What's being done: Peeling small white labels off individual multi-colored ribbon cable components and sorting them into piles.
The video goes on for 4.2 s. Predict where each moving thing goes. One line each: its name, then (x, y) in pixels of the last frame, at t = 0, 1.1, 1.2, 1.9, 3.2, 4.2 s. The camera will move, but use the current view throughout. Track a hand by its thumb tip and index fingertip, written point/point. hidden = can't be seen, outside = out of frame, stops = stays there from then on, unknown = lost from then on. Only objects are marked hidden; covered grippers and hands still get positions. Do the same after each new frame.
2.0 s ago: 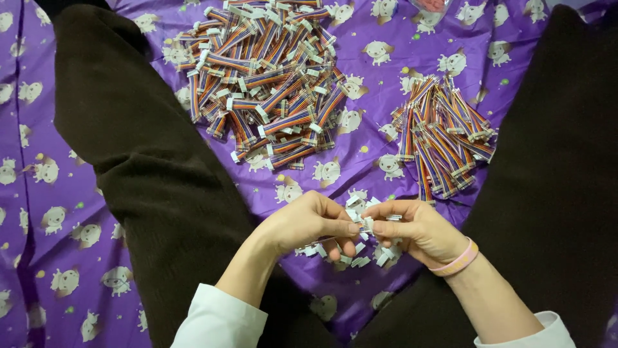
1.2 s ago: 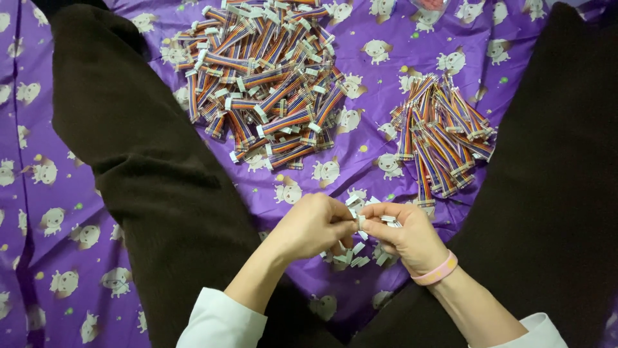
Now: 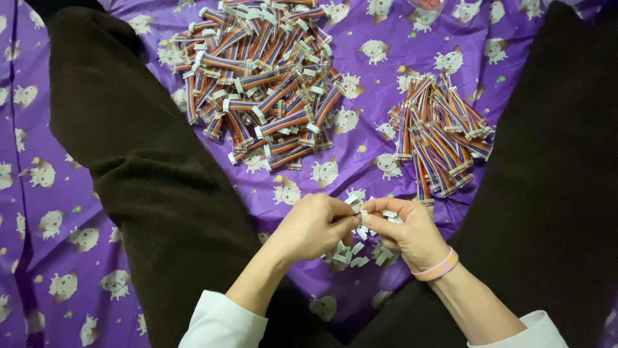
multi-colored ribbon cable: (351, 217) (309, 152) (280, 98) (274, 87) stops
multi-colored ribbon cable: (421, 181) (421, 181) (421, 181) (379, 185) (390, 173) (360, 177)
handful of small white connectors: (391, 217) (458, 189) (464, 187) hidden hidden (394, 215)
left hand: (350, 224)/(354, 232) (310, 154)/(315, 147) (262, 126)/(257, 107) (373, 198)/(381, 193) (370, 188)/(374, 189) (374, 197)/(379, 193)
right hand: (363, 220)/(363, 210) (399, 187)/(396, 197) (442, 174)/(447, 181) (387, 211)/(381, 220) (369, 200)/(370, 217) (369, 214)/(369, 217)

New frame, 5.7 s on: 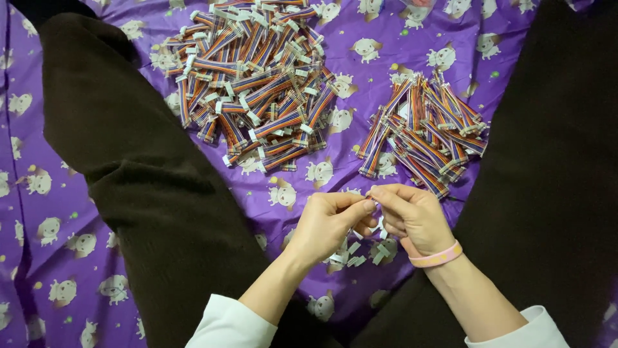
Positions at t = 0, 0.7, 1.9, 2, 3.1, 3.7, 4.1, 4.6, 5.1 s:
multi-colored ribbon cable: (368, 201) (343, 228) (340, 237) (340, 237) (341, 237) (341, 237) (347, 231) (348, 230) (349, 223)
left hand: (374, 204)/(376, 208) (355, 222)/(360, 225) (349, 233)/(351, 239) (348, 233)/(350, 240) (347, 235)/(347, 242) (347, 237)/(347, 242) (348, 237)/(346, 242) (347, 235)/(345, 242) (350, 232)/(353, 238)
right hand: (377, 191)/(371, 197) (374, 215)/(362, 201) (371, 226)/(360, 217) (372, 226)/(363, 215) (369, 227)/(361, 217) (368, 228)/(362, 218) (367, 228)/(360, 219) (362, 232)/(360, 222) (364, 222)/(361, 213)

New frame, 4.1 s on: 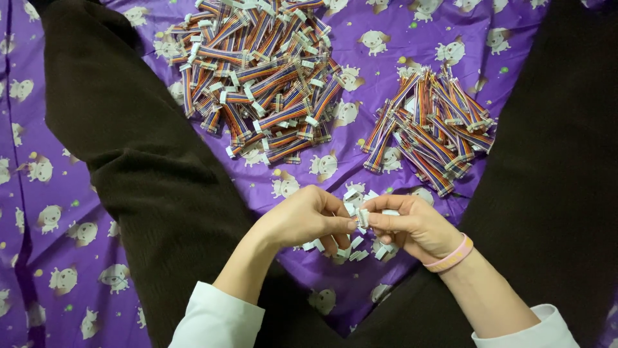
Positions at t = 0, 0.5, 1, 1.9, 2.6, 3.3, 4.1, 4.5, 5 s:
multi-colored ribbon cable: (351, 223) (352, 222) (354, 214) (352, 214) (310, 209) (271, 62) stops
multi-colored ribbon cable: hidden hidden hidden hidden hidden (365, 178) (353, 163) (338, 177) (354, 216)
left hand: (352, 229)/(350, 234) (352, 227)/(349, 234) (355, 224)/(358, 230) (349, 217)/(344, 233) (334, 201)/(334, 215) (359, 169)/(368, 173) (368, 179)/(374, 180) (334, 154)/(345, 148) (375, 194)/(380, 203)
right hand: (371, 221)/(364, 212) (366, 225)/(364, 215) (368, 214)/(366, 206) (357, 221)/(357, 210) (369, 200)/(366, 201) (369, 193)/(370, 196) (359, 197)/(364, 208) (346, 206)/(339, 210) (375, 171)/(369, 176)

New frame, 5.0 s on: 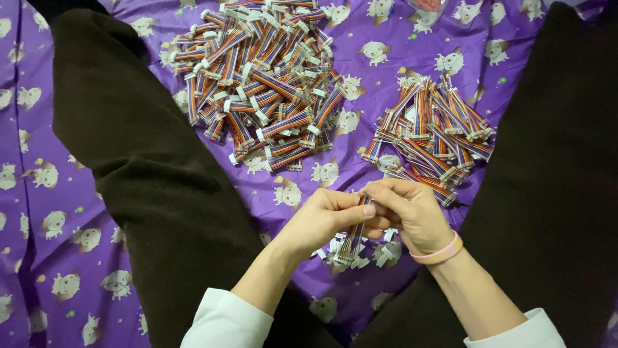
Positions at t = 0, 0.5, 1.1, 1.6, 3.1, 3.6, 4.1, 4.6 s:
multi-colored ribbon cable: (354, 230) (351, 233) (359, 238) (351, 208) (330, 232) (329, 234) (334, 233) (337, 232)
left hand: (375, 209)/(379, 218) (371, 210)/(378, 214) (380, 218)/(380, 231) (358, 199)/(363, 201) (350, 230)/(353, 233) (350, 230)/(352, 234) (348, 232)/(348, 237) (348, 231)/(347, 236)
right hand: (374, 185)/(368, 190) (371, 192)/(362, 194) (366, 195)/(367, 208) (395, 186)/(361, 177) (373, 221)/(361, 212) (371, 224)/(361, 213) stops

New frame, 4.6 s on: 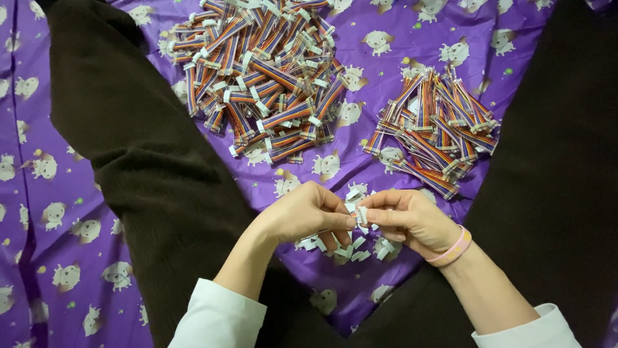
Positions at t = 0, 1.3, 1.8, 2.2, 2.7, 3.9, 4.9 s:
multi-colored ribbon cable: (340, 226) (350, 208) (349, 210) (348, 209) (285, 47) stops
multi-colored ribbon cable: (423, 175) (423, 175) (423, 175) (423, 175) (424, 172) (363, 175) (377, 197)
left hand: (351, 226)/(350, 230) (349, 218)/(351, 225) (346, 216)/(344, 228) (349, 216)/(350, 228) (309, 130)/(294, 98) (371, 176)/(383, 178) (374, 196)/(375, 201)
right hand: (370, 216)/(362, 208) (359, 212)/(359, 203) (358, 214)/(358, 204) (361, 215)/(360, 205) (439, 193)/(452, 193) (367, 206)/(373, 229) (388, 176)/(377, 179)

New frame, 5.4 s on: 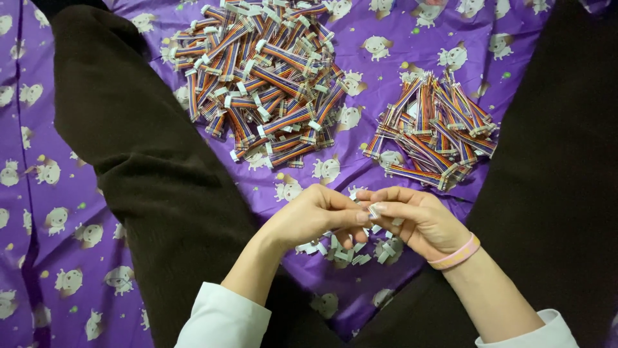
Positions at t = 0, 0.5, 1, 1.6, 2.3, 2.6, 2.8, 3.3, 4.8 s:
multi-colored ribbon cable: (353, 220) (349, 226) (355, 236) (341, 232) (343, 233) (350, 227) (353, 225) (352, 222) (350, 215)
left hand: (366, 219)/(370, 220) (365, 222)/(372, 225) (365, 240)/(369, 240) (353, 230)/(357, 233) (353, 231)/(353, 236) (353, 233)/(354, 242) (353, 233)/(355, 241) (350, 226)/(354, 235) (350, 223)/(352, 233)
right hand: (378, 204)/(373, 195) (373, 212)/(362, 202) (370, 225)/(358, 208) (379, 223)/(367, 211) (374, 226)/(365, 213) (373, 226)/(366, 214) (374, 223)/(368, 214) (369, 220)/(363, 210) (362, 219)/(360, 210)

